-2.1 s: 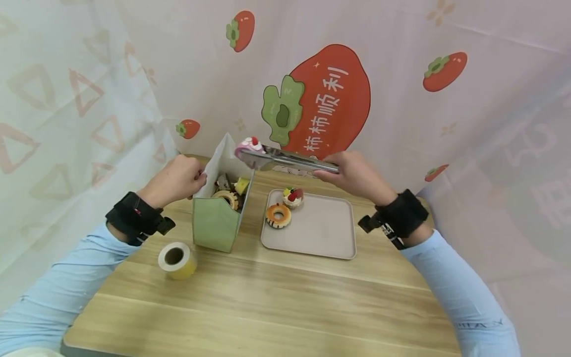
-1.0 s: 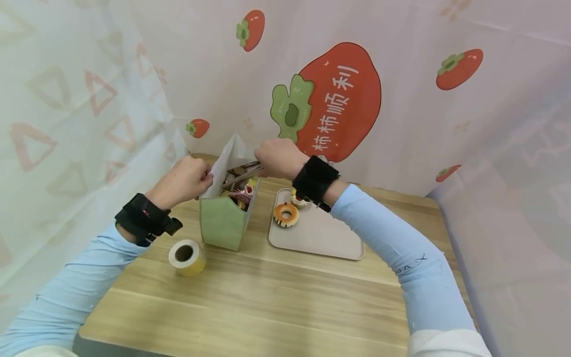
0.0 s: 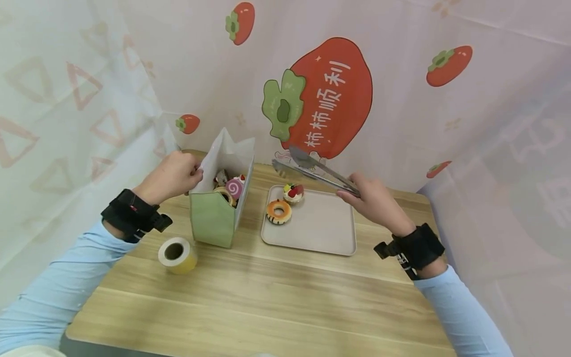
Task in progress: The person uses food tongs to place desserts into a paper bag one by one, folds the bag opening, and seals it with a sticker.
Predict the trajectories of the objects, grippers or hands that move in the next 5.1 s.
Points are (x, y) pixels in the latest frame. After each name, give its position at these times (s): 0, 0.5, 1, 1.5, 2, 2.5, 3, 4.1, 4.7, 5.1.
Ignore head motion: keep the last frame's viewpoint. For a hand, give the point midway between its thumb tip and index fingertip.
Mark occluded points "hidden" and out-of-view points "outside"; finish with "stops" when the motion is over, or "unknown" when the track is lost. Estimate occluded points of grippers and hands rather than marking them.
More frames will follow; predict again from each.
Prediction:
metal food tongs: (319, 175) (327, 204) (319, 200) (316, 199) (332, 202) (339, 194) (324, 172) (255, 169) (238, 173) (258, 158)
fruit-topped cream cake: (294, 193) (294, 193) (294, 193) (290, 189) (305, 190) (312, 177) (285, 151) (220, 177) (219, 183) (221, 186)
right hand: (340, 193) (344, 216) (333, 209) (327, 209) (343, 216) (354, 211) (340, 191) (266, 174) (251, 172) (278, 165)

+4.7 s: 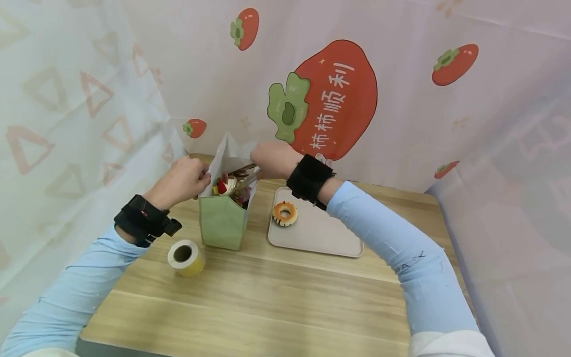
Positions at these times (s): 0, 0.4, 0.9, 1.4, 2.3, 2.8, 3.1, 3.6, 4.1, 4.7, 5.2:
metal food tongs: (244, 177) (264, 161) (324, 173) (319, 214) (315, 217) (328, 210) (335, 194) (319, 161) (281, 152) (257, 173) (251, 178)
orange donut with chocolate stripes: (285, 213) (285, 213) (285, 213) (285, 213) (283, 214) (293, 202) (297, 183) (272, 150) (230, 151) (228, 188) (229, 191)
right hand: (257, 175) (284, 167) (342, 195) (333, 226) (329, 230) (341, 227) (351, 214) (341, 186) (301, 166) (278, 177) (263, 176)

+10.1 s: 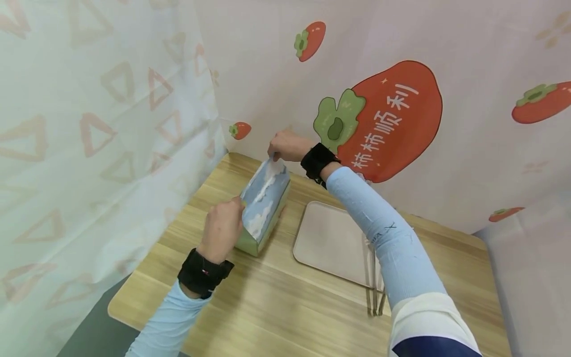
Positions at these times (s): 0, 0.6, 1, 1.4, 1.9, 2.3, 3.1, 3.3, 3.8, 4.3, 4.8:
landscape-print paper bag: (264, 206) (275, 205) (313, 273) (328, 290) (327, 288) stops
left hand: (236, 210) (235, 187) (280, 232) (296, 253) (290, 258) (291, 254) (289, 258) (290, 259) (306, 265) (309, 266) (313, 266)
right hand: (270, 159) (308, 173) (359, 253) (371, 283) (364, 280) (365, 278) (371, 286) (373, 289) (369, 287) (349, 279) (346, 277)

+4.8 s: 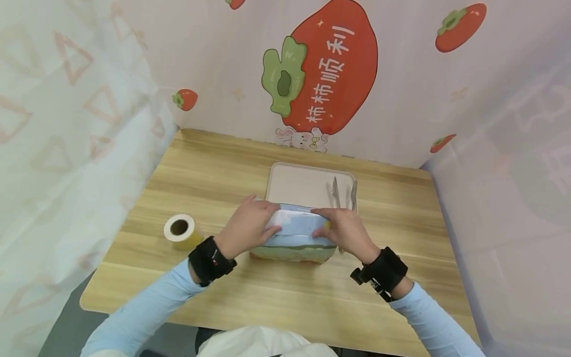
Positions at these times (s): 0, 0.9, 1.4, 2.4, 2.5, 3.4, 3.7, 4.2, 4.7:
left hand: (276, 219) (286, 220) (268, 217) (268, 217) (266, 217) (258, 216) (257, 215) (238, 213) (171, 235)
right hand: (308, 224) (303, 223) (318, 221) (319, 224) (318, 224) (315, 223) (307, 224) (256, 249) (188, 256)

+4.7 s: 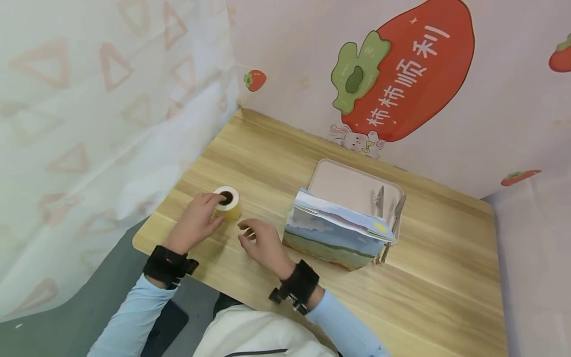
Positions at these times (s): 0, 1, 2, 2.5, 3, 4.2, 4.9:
left hand: (219, 209) (226, 213) (226, 215) (227, 214) (229, 214) stops
right hand: (233, 232) (231, 208) (232, 209) (233, 208) (236, 206) stops

